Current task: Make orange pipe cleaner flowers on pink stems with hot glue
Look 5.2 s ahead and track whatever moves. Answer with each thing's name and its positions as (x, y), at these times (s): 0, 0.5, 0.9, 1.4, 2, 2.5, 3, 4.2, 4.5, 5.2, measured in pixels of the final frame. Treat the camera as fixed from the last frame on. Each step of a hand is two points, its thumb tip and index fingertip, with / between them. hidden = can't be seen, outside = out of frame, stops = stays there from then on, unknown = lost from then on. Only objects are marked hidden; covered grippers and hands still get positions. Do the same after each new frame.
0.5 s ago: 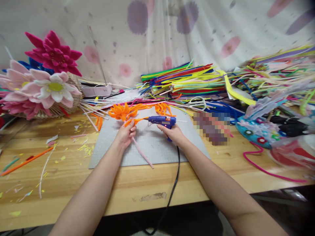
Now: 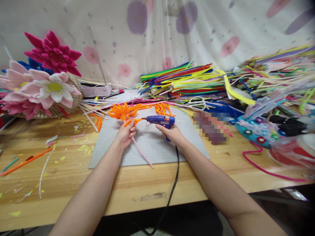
orange pipe cleaner flower on pink stem: (124, 113) (123, 113) (123, 113) (122, 113) (121, 112) (122, 115) (122, 114) (124, 116) (127, 115) (130, 118)
blue hot glue gun: (162, 122) (163, 121) (163, 121) (190, 112) (188, 118) stops
orange pipe cleaner petal: (131, 122) (132, 122) (132, 121) (133, 121) (133, 121) (133, 124) (133, 123) (150, 118) (150, 117) (145, 116)
left hand: (136, 120)/(132, 121) (135, 120)/(132, 121) (135, 120)/(132, 121) (135, 120)/(132, 122) (135, 120)/(132, 123) (136, 123)/(135, 124) (136, 122)/(137, 123) (124, 119)/(131, 127) (127, 121)/(130, 122) (131, 123)/(136, 122)

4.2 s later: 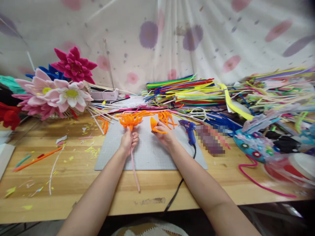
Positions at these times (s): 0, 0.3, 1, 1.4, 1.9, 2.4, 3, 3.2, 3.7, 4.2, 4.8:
orange pipe cleaner flower on pink stem: (130, 122) (133, 121) (136, 125) (140, 126) (140, 127) (140, 126) (139, 125) (140, 123) (144, 126) stops
orange pipe cleaner petal: (155, 126) (155, 126) (151, 125) (145, 127) (145, 127) (145, 126) hidden hidden hidden hidden hidden
left hand: (130, 125)/(136, 133) (133, 127)/(136, 128) (137, 129)/(141, 129) (139, 131)/(143, 129) (140, 132)/(143, 129) (140, 128)/(145, 130) (140, 127)/(144, 131) (139, 126)/(146, 129) (145, 131)/(148, 136) stops
right hand: (155, 128)/(155, 125) (154, 129)/(154, 125) (149, 127)/(150, 124) (144, 129)/(144, 128) (144, 130)/(146, 128) (143, 129)/(145, 128) (146, 130)/(151, 121) (150, 129)/(154, 127) (146, 133)/(143, 126) (146, 131)/(145, 130) (146, 132)/(145, 132)

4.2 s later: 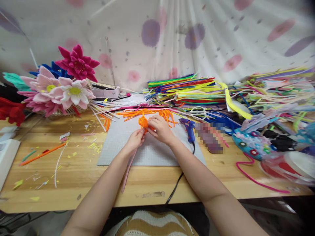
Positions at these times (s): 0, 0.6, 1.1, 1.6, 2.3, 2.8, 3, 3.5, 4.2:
left hand: (147, 127)/(145, 134) (148, 128)/(147, 134) (148, 125)/(150, 131) (147, 124)/(151, 129) (141, 123)/(149, 127) (144, 129)/(143, 132) (139, 131)/(140, 133) (139, 132)/(139, 136) (147, 127)/(144, 135)
right hand: (147, 128)/(146, 128) (147, 129)/(146, 130) (152, 125)/(152, 118) (159, 124)/(161, 121) (153, 127)/(157, 121) (151, 136)/(150, 125) (145, 138)/(144, 130) (141, 137)/(143, 134) (143, 128)/(144, 128)

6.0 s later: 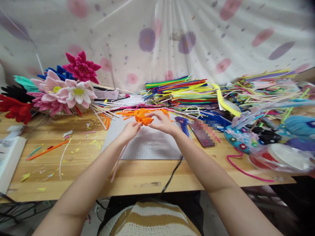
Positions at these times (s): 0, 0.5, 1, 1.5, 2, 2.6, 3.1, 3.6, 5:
orange pipe cleaner flower on pink stem: (142, 118) (142, 118) (144, 119) (142, 120) (138, 119) (138, 117) (135, 118) (134, 117) (129, 115)
left hand: (143, 123)/(142, 129) (141, 124)/(140, 130) (143, 126)/(141, 132) (142, 125)/(139, 132) (139, 121)/(141, 126) (137, 121)/(144, 120) (135, 121)/(140, 122) (134, 121)/(138, 122) (129, 118)/(134, 119)
right hand: (149, 125)/(148, 118) (150, 120)/(151, 122) (151, 118)/(153, 121) (149, 119)/(151, 121) (148, 115)/(150, 112) (136, 124)/(139, 129) (134, 130)/(136, 132) (135, 132)/(139, 135) (133, 137)/(135, 138)

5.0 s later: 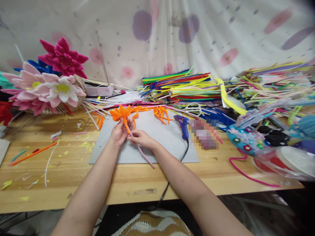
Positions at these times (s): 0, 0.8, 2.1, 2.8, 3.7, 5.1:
orange pipe cleaner flower on pink stem: (123, 115) (130, 116) (128, 116) (124, 116) (125, 116) (127, 116)
orange pipe cleaner petal: hidden hidden (155, 112) (140, 126) (139, 125) (138, 123)
left hand: (123, 117)/(128, 119) (130, 121)/(136, 120) (129, 119)/(133, 119) (138, 123)/(134, 118) (136, 123)/(134, 118) (139, 125)/(137, 119)
right hand: (127, 139)/(129, 139) (131, 126)/(132, 133) (152, 116)/(153, 117) (150, 127)/(150, 128) (218, 144)/(212, 134) (183, 132)/(186, 124)

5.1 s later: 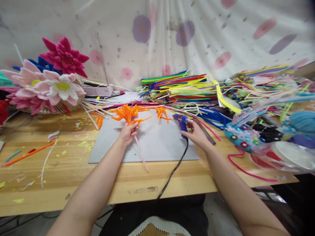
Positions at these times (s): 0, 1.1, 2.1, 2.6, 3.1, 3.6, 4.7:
blue hot glue gun: (182, 121) (164, 123) stops
right hand: (182, 131)/(185, 123) (159, 125)/(160, 131) (156, 127)/(159, 132) (157, 127)/(160, 132) stops

